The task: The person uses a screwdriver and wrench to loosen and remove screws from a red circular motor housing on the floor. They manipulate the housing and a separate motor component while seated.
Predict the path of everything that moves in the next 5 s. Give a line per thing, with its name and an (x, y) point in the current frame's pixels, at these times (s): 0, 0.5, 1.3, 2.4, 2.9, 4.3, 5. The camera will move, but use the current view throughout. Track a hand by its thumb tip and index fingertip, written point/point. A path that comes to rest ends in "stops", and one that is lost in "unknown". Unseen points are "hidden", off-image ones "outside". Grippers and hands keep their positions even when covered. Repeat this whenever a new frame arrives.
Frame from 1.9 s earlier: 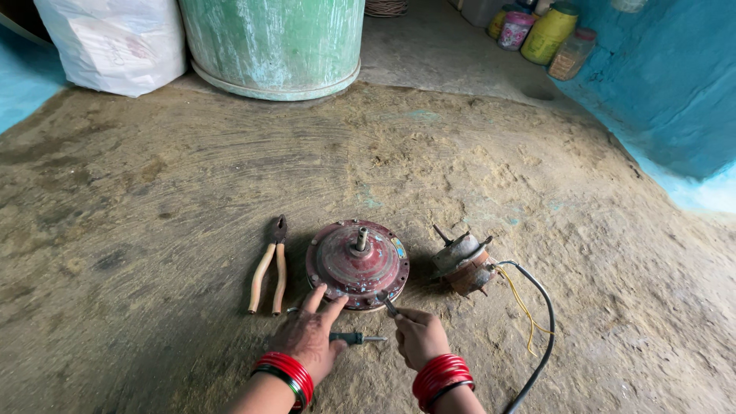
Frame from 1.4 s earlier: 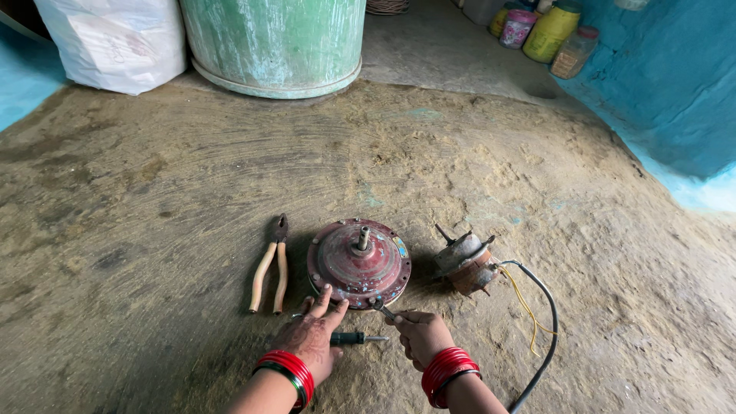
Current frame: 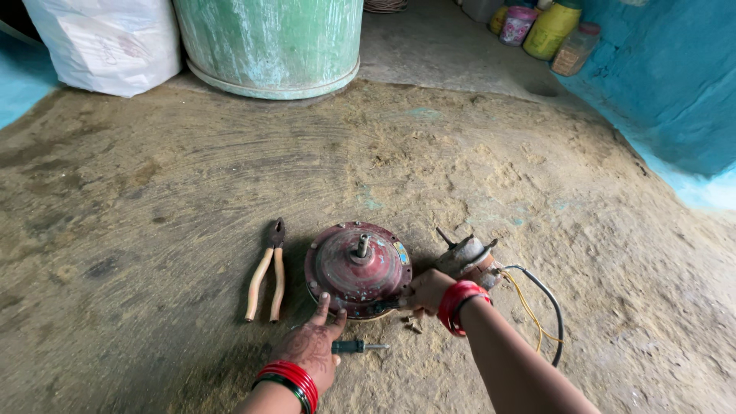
small metal wrench: (399, 304) (405, 317) (393, 328) (398, 316) (394, 299) (364, 344) (363, 339)
right hand: (402, 303)/(405, 306) (411, 322)/(411, 334) (397, 330)/(395, 345) (403, 325)/(413, 331) (406, 301)/(415, 289) (359, 345)/(352, 352) (357, 338)/(349, 346)

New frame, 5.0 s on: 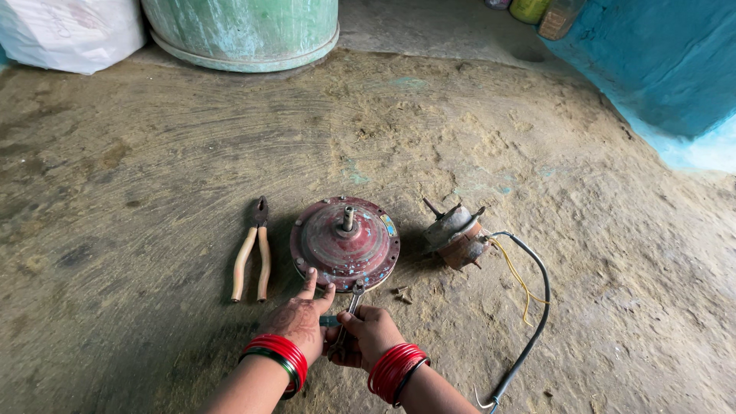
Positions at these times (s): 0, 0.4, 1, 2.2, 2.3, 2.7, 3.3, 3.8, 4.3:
small metal wrench: (351, 312) (353, 311) (368, 306) hidden hidden hidden (360, 312) (346, 313) (349, 311)
right hand: (344, 311)/(337, 319) (348, 313)/(342, 323) (368, 314)/(366, 328) (375, 254)/(379, 252) (371, 256)/(374, 255) (390, 257)/(381, 259) (353, 316)/(349, 324) (338, 316)/(334, 322) (342, 315)/(338, 323)

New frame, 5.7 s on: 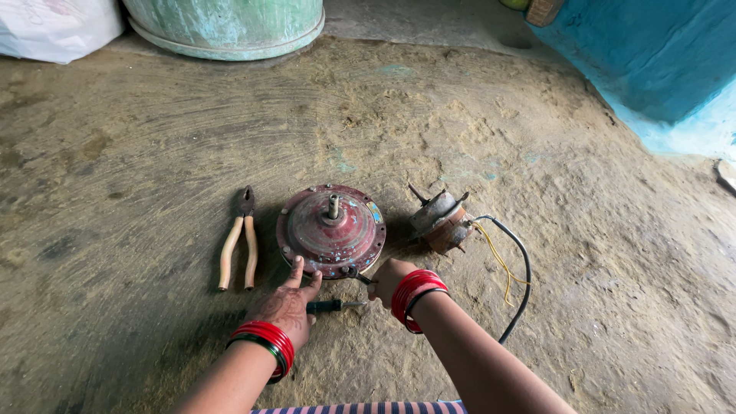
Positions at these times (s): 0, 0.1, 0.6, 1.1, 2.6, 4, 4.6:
small metal wrench: (368, 282) (369, 279) (371, 267) (359, 257) (378, 277) stops
right hand: (372, 291)/(373, 297) (373, 289)/(375, 293) (380, 277)/(388, 271) (341, 245)/(345, 233) (385, 282)/(385, 283) (380, 276)/(381, 277) (342, 233)/(351, 232)

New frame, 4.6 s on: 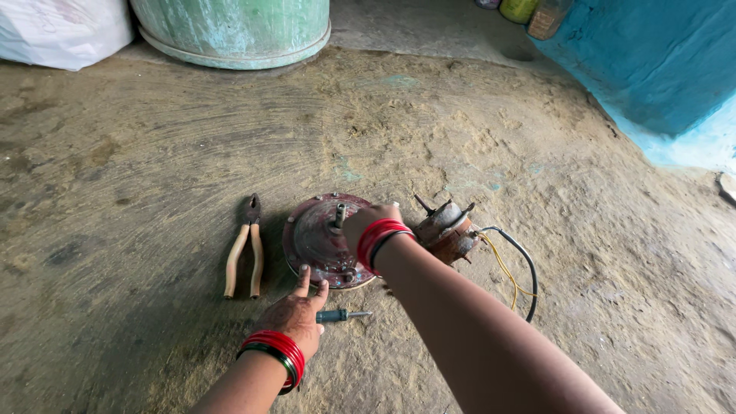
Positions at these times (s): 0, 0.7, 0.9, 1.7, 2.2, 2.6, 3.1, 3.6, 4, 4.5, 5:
small metal wrench: (380, 287) (381, 294) (373, 302) (348, 309) (348, 311) (346, 310) (345, 310) (346, 310) (349, 310) (370, 304) (382, 281)
left hand: (320, 330)/(326, 281) (320, 330)/(327, 280) (318, 331)/(327, 282) (315, 327)/(327, 281) (312, 330)/(327, 282) (315, 332)/(327, 283) (308, 313)/(330, 281) (303, 331)/(329, 281) (300, 329)/(328, 279) (304, 327)/(331, 283) (308, 329)/(328, 280)
right hand: (350, 244)/(359, 243) (384, 298)/(385, 306) (375, 307)/(370, 316) (340, 315)/(333, 321) (338, 317)/(332, 323) (337, 315)/(329, 322) (338, 314)/(329, 320) (338, 314)/(330, 323) (340, 317)/(330, 327) (370, 313)/(371, 324) (390, 285)/(407, 284)

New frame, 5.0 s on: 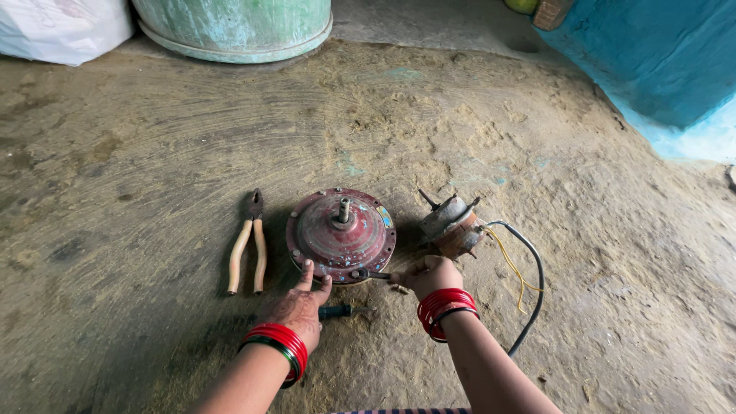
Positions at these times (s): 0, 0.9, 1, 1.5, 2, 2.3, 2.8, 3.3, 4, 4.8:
small metal wrench: (385, 276) (392, 288) (393, 289) (397, 296) (364, 306) (348, 312) (346, 306) (351, 304) (381, 284) hidden
right hand: (393, 279)/(410, 278) (346, 235)/(344, 234) (354, 244)/(353, 241) (394, 308)/(401, 310) (360, 311)/(358, 314) (343, 313)/(340, 321) (339, 306)/(338, 314) (344, 304)/(343, 316) (384, 285)/(379, 290) (344, 241)/(353, 241)

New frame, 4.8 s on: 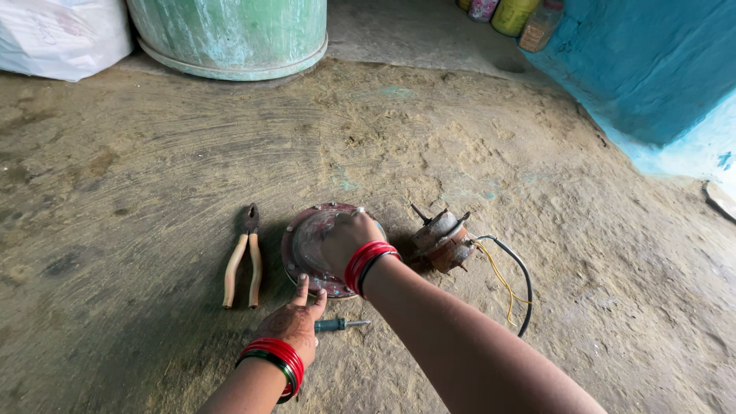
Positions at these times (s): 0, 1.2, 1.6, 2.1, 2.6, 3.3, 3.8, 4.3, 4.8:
small metal wrench: hidden (349, 307) (321, 296) (321, 295) (326, 301) (339, 311) (342, 310) (362, 304) (372, 297)
left hand: (306, 339)/(324, 289) (346, 321)/(346, 309) (319, 299)/(321, 294) (320, 299)/(322, 290) (324, 304)/(324, 302) (328, 324)/(321, 294) (340, 324)/(330, 328) (330, 325)/(317, 280) (324, 335)/(317, 280)
right hand: (340, 255)/(348, 255) (349, 307)/(345, 313) (379, 299)/(379, 263) (375, 288)/(376, 264) (383, 291)/(385, 268) (338, 311)/(331, 322) (341, 307)/(336, 317) (363, 305)/(359, 314) (375, 294)/(380, 306)

